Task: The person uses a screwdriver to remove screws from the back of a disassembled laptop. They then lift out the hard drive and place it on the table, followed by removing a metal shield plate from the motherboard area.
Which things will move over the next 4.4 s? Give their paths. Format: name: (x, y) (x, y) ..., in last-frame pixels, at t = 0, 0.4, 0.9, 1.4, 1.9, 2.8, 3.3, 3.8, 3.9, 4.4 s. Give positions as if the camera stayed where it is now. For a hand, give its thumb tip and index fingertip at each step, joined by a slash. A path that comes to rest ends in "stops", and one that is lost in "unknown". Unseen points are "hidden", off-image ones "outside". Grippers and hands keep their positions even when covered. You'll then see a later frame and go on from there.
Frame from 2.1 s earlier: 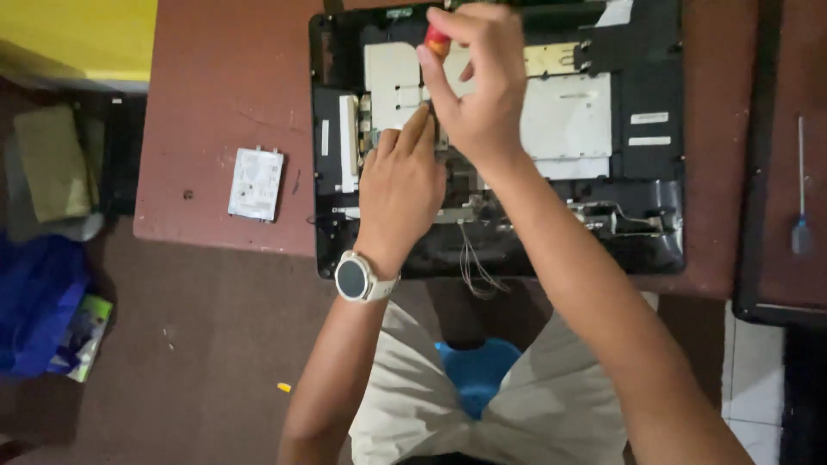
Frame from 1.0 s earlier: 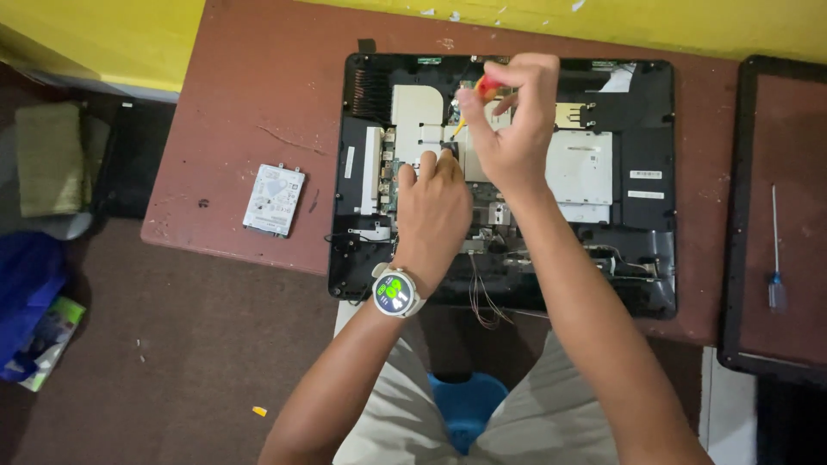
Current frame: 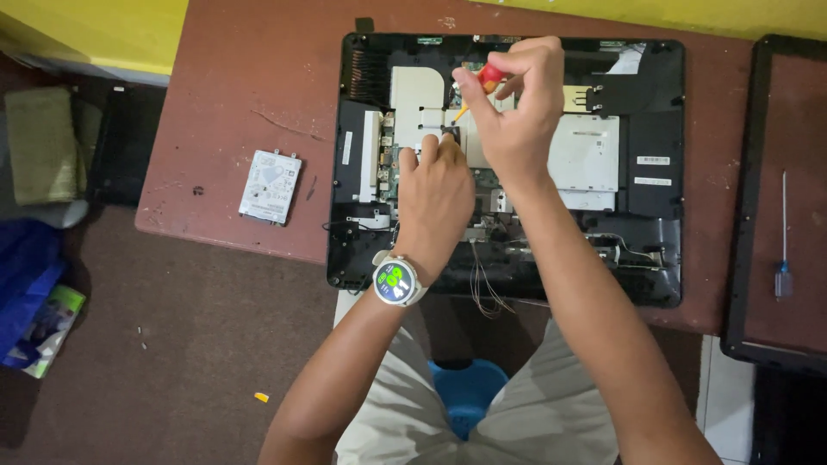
yellow screwdriver with red cap: (479, 89) (460, 84) (477, 78) (469, 83) (521, 65) (673, 445) (627, 422) (699, 378) (713, 352) (693, 323)
metal shield plate with black block: (447, 121) (447, 121) (447, 121) (447, 121) (453, 115) (202, 52) (275, 79) (285, 100) stops
left hand: (452, 166)/(451, 176) (449, 165)/(451, 176) (449, 165)/(451, 174) (453, 166)/(454, 172) (448, 135)/(441, 131) (202, 66)/(171, 64) (276, 84)/(248, 70) (338, 184)/(323, 152) (351, 208)/(328, 174) (369, 224)/(338, 192)
right hand: (462, 69)/(494, 65) (467, 75)/(461, 41) (490, 65)/(500, 20) (468, 64)/(474, 34) (560, 49)/(566, 16) (694, 401)/(674, 375) (639, 393)/(630, 381) (686, 349)/(690, 339) (694, 322)/(718, 307) (660, 297)/(692, 278)

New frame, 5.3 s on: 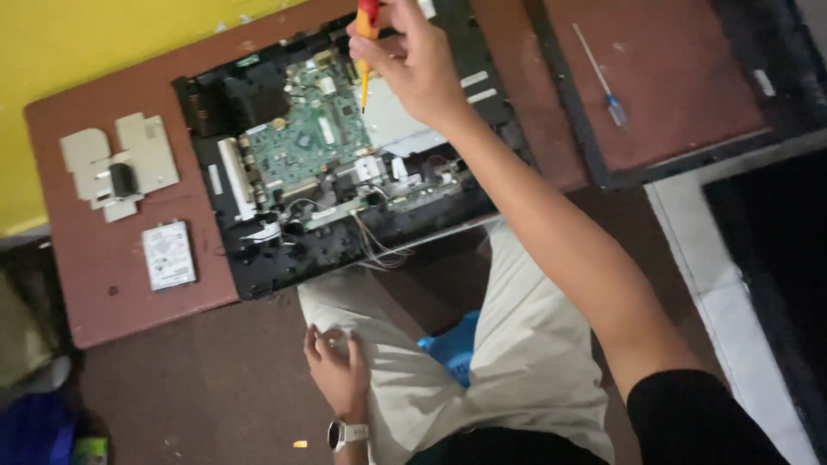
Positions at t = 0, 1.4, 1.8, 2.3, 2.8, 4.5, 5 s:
yellow screwdriver with red cap: (366, 45) (344, 64) (347, 71) (339, 65) (341, 69) (330, 81) (336, 80)
right hand: (356, 46)/(362, 2) (334, 71)/(331, 32) (328, 57)/(341, 48) (333, 47)/(331, 30) (322, 51)/(333, 38) (288, 47)/(307, 54) unknown

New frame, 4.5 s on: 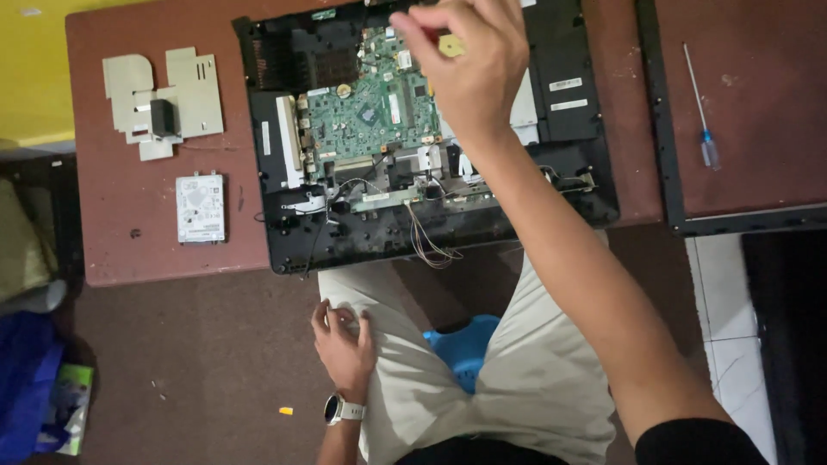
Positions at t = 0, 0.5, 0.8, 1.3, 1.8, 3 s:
left hand: (363, 314)/(353, 318) (358, 317)/(348, 320) (363, 312)/(352, 316) (371, 310)/(362, 313) (362, 309)/(356, 314) (381, 308)/(372, 312)

